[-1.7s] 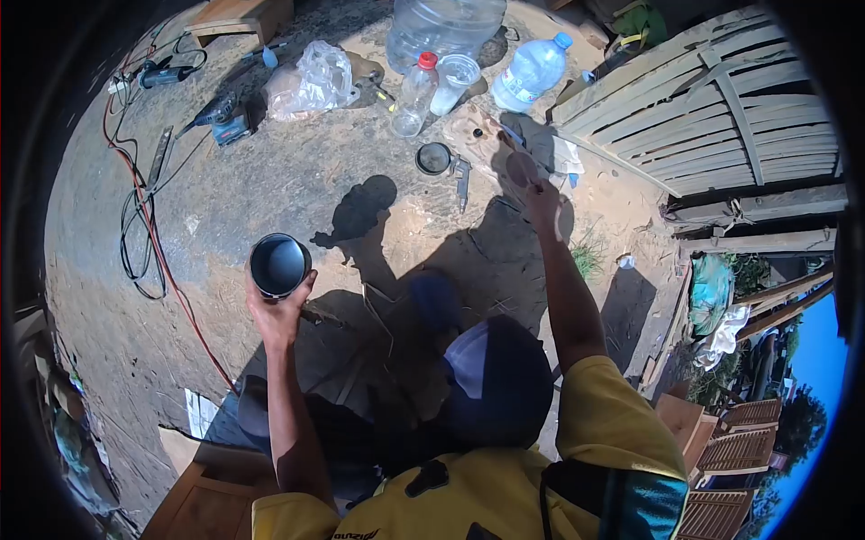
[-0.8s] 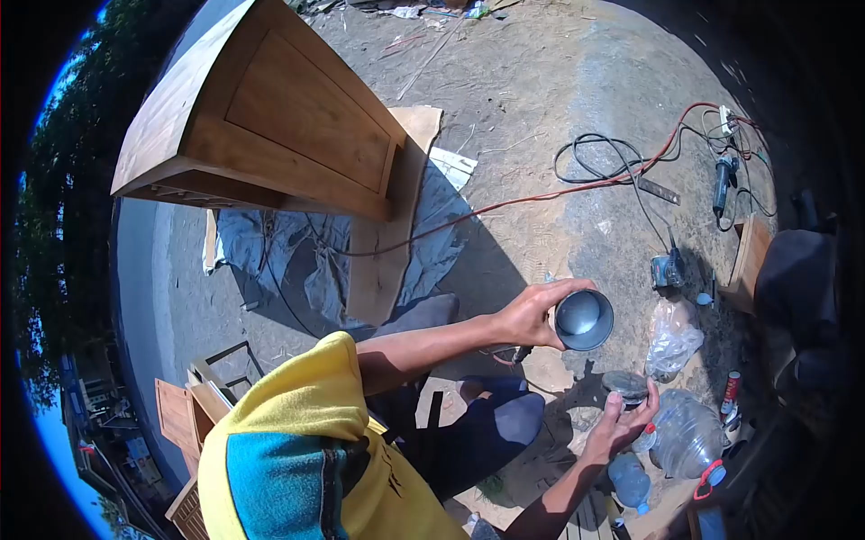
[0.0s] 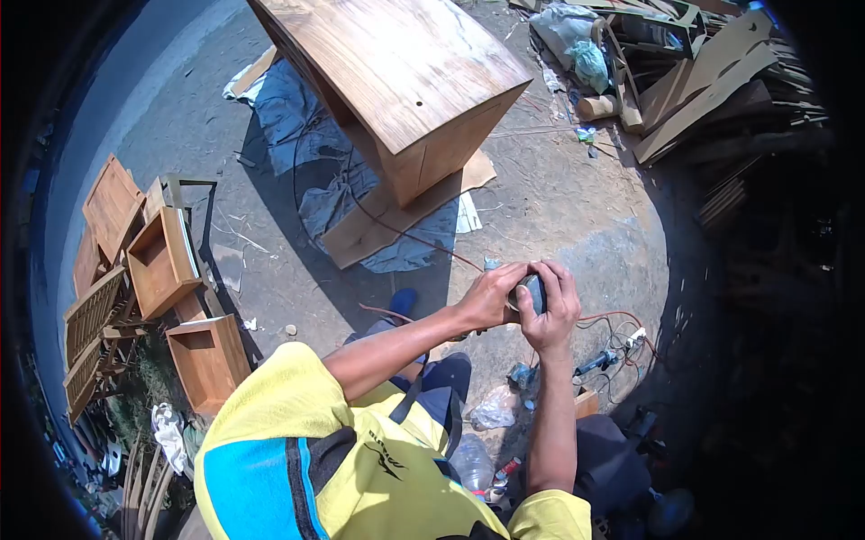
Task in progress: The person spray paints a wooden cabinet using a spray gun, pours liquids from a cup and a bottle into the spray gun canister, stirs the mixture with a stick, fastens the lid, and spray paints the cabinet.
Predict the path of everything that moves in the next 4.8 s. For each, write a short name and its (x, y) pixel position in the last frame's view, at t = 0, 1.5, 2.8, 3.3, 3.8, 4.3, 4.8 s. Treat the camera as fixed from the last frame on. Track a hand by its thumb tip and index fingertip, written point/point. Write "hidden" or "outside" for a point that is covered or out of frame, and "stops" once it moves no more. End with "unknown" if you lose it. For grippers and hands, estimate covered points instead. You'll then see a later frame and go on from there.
spray gun with metal canister: (520, 300) (455, 242) (478, 212) (458, 222) (486, 208) (483, 212) (508, 209)
round metal canister lid: (535, 292) (456, 212) (485, 191) (456, 202) (492, 189) (486, 190) (540, 200)
red air hose: (439, 248) (464, 312) (489, 277) (459, 263) (477, 270) (482, 270) (502, 276)
left hand: (526, 311)/(535, 265) (449, 323)/(443, 314) (415, 302)/(404, 293) (435, 296)/(427, 290) (472, 245)/(476, 239) (484, 253)/(484, 246) (491, 236)/(490, 220)
right hand: (522, 289)/(538, 264) (456, 283)/(456, 272) (468, 233)/(472, 231) (453, 240)/(456, 241) (475, 222)/(477, 228) (474, 230)/(476, 231) (493, 229)/(495, 226)

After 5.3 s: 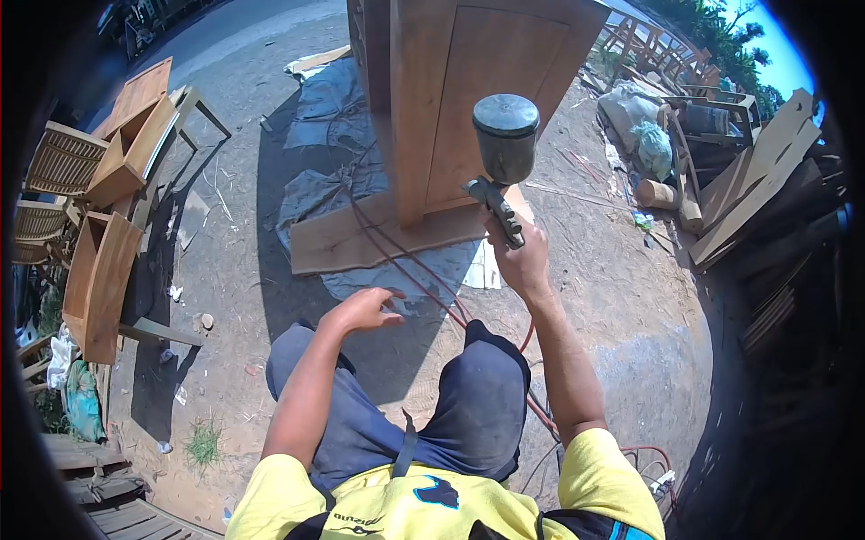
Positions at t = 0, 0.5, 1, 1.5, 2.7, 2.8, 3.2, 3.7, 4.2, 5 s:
spray gun with metal canister: (501, 173) (551, 24) (422, 135) (426, 228) (494, 221) (495, 218) (481, 229) (476, 219) (468, 238) (516, 236)
round metal canister lid: (506, 115) outside (421, 57) (429, 190) (507, 194) (508, 190) (494, 202) (489, 195) (480, 211) (531, 206)
red air hose: (527, 337) (474, 295) (436, 336) (405, 291) (462, 327) (467, 325) (469, 327) (515, 326) (522, 326) (534, 325)
left hand: (402, 321)/(403, 293) (388, 320)/(390, 294) (366, 322)/(365, 297) (344, 324)/(341, 302) (337, 326)/(329, 305) (339, 329)/(330, 305) (350, 328)/(340, 305) (349, 340)/(338, 322) (354, 334)/(343, 317) (366, 330)/(355, 312)
right hand: (483, 217)/(495, 226) (506, 70)/(515, 80) (398, 185)/(416, 189) (409, 254)/(421, 262) (473, 232)/(474, 246) (477, 228)/(478, 244) (466, 240)/(460, 252) (466, 226)/(460, 237) (457, 254)/(454, 264) (500, 254)/(499, 270)

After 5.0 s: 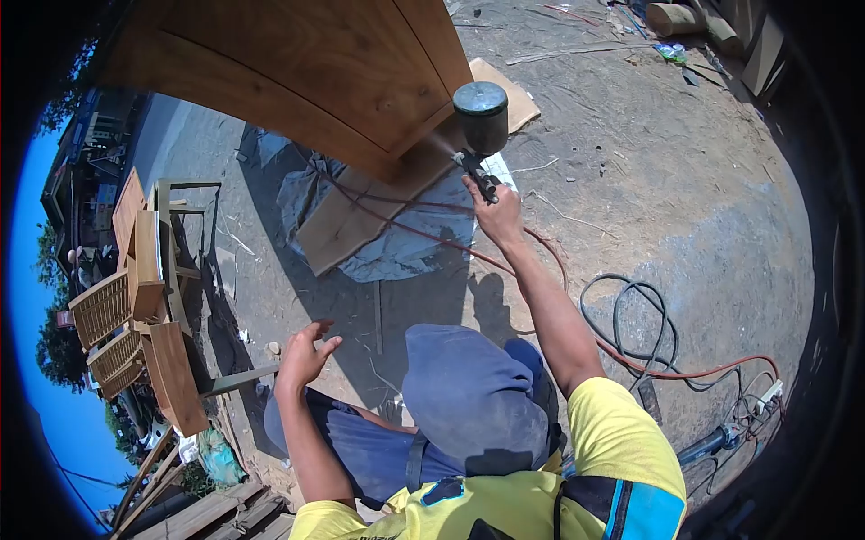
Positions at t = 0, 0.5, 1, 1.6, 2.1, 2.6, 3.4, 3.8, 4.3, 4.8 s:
spray gun with metal canister: (480, 146) outside outside (460, 82) outside (436, 99) outside (333, 80) (405, 157) outside
round metal canister lid: (480, 99) (467, 26) outside (430, 18) (421, 27) (412, 36) (340, 6) outside (362, 106) hidden
red air hose: (551, 254) (541, 290) (539, 310) (554, 314) (447, 325) (529, 325) (418, 359) (480, 347) (500, 281) (439, 387)
left hand: (339, 341)/(328, 323) (341, 332)/(331, 312) (300, 365)/(288, 350) (295, 394)/(270, 380) (294, 380)/(276, 368) (291, 381)/(274, 369) unknown
right hand: (465, 181)/(481, 197) (440, 18)/(461, 22) (433, 58)/(457, 69) (458, 141)/(480, 141) outside (430, 153)/(457, 161) (232, 62)/(277, 46) (336, 159)/(368, 150) (415, 206)/(442, 200) (153, 92)/(230, 74)

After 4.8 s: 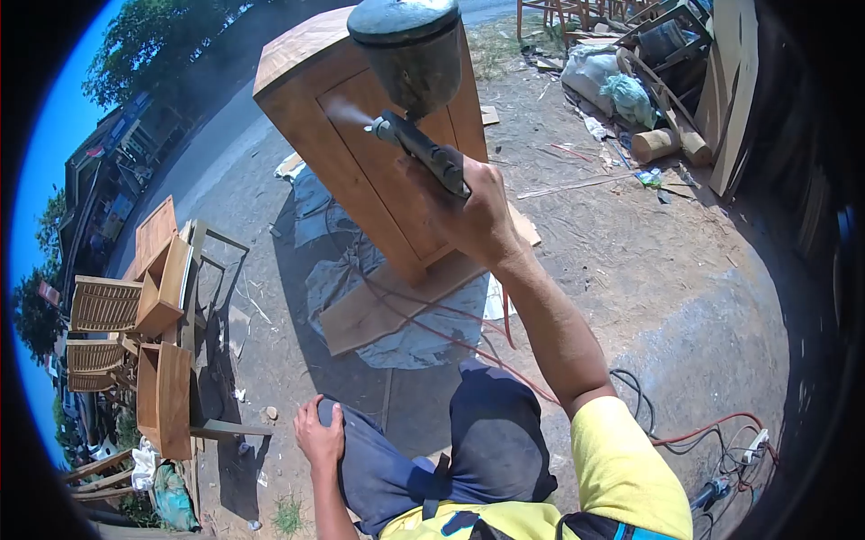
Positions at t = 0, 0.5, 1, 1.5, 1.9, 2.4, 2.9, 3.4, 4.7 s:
spray gun with metal canister: (419, 111) (553, 106) (540, 213) (535, 212) (539, 110) (525, 113) (519, 241) (547, 191) (549, 150)
round metal canister lid: (403, 18) (565, 47) (541, 175) (534, 173) (530, 183) (524, 196) (519, 207) (552, 155) (529, 133)
red air hose: (511, 343) (542, 338) (559, 378) (561, 376) (557, 321) (544, 322) (552, 384) (562, 309) (604, 197)
left hand: (337, 409)/(319, 399) (335, 411)/(318, 401) (332, 415)/(318, 405) (334, 415)/(317, 406) (341, 409)/(325, 401) (339, 411)/(321, 402) (375, 402)/(361, 384) (454, 338)/(438, 311) (620, 451)/(583, 472)
right hand: (409, 170)/(434, 182) (532, 134)/(535, 151) (526, 235)/(540, 251) (523, 236)/(535, 251) (527, 143)/(532, 149) (510, 142)/(514, 144) (508, 261)/(520, 274) (534, 210)/(540, 230) (554, 157)/(563, 171)

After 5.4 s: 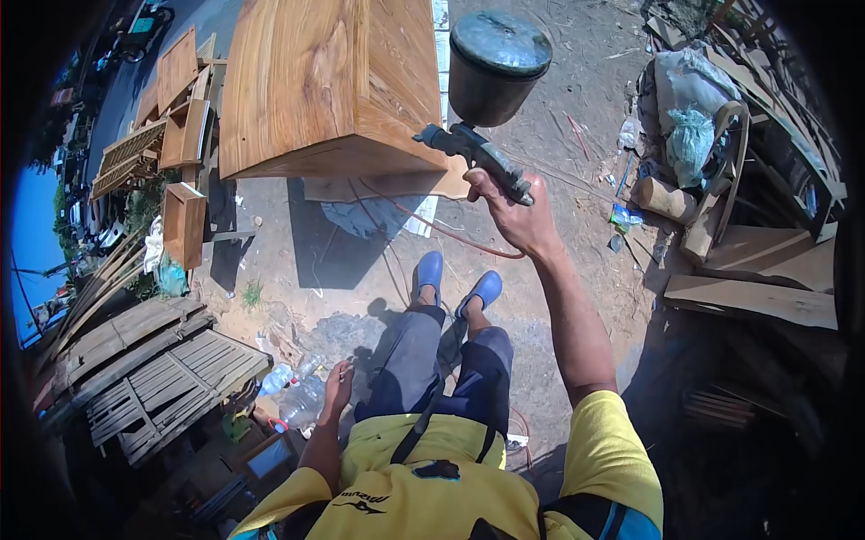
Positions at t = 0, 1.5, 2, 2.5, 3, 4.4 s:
spray gun with metal canister: (484, 119) (498, 114) (513, 158) (520, 65) (456, 60) (473, 118)
round metal canister lid: (500, 43) (507, 60) (550, 92) outside (440, 9) (456, 89)
red air hose: (480, 248) (492, 221) (446, 286) (382, 320) (446, 354) (585, 332)
left hand: (351, 369)/(347, 362) (452, 336)/(444, 330) (408, 222)/(393, 236) (313, 275)/(318, 277) (348, 354)/(354, 352) (510, 369)/(515, 367)
right hand: (471, 173)/(471, 182) (490, 162)/(495, 170) (498, 211)/(494, 205) (519, 152)/(512, 165) (457, 107)/(478, 120) (478, 141)/(487, 140)

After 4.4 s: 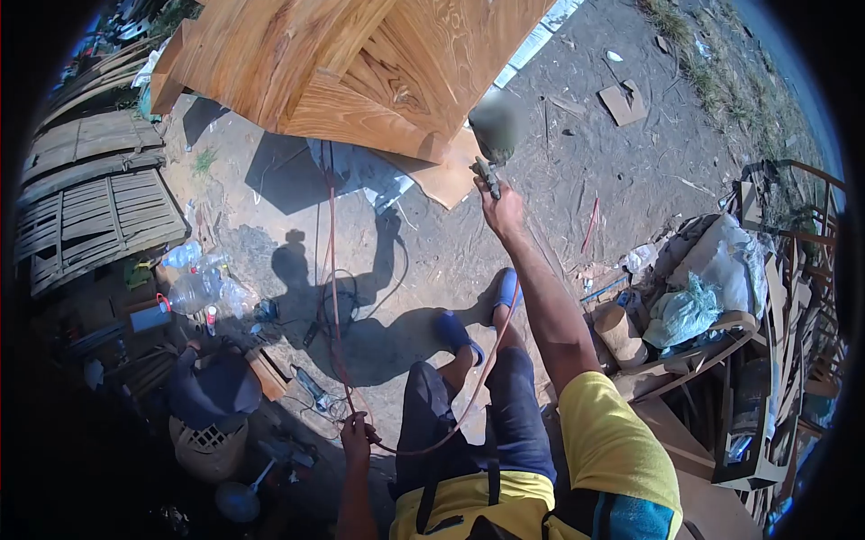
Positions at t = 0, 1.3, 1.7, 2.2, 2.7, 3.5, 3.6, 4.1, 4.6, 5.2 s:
spray gun with metal canister: (492, 151) (487, 173) (490, 171) (528, 134) (544, 125) (515, 126) (508, 134) (571, 53) (541, 84) (622, 24)
round metal canister lid: (499, 105) (492, 143) (493, 141) (538, 104) (562, 71) (529, 87) (520, 94) outside (565, 39) outside
red air hose: (432, 447) (490, 404) (493, 391) (499, 364) (518, 399) (461, 350) (456, 346) (464, 351) (461, 331) (499, 353)
left hand: (356, 415)/(364, 414) (448, 410)/(439, 398) (449, 409)/(442, 397) (457, 400)/(452, 391) (461, 402)/(458, 394) (450, 407)/(449, 402) (447, 406)/(447, 402) (443, 401)/(445, 397) (447, 400)/(448, 395) (452, 400)/(453, 395)
right hand: (476, 181)/(489, 183) (475, 193)/(483, 197) (477, 190)/(485, 195) (510, 149)/(518, 157) (522, 159)/(526, 162) (488, 146)/(502, 156) (484, 148)/(497, 157) (525, 95)/(527, 102) (510, 103)/(521, 116) (581, 71)/(582, 84)

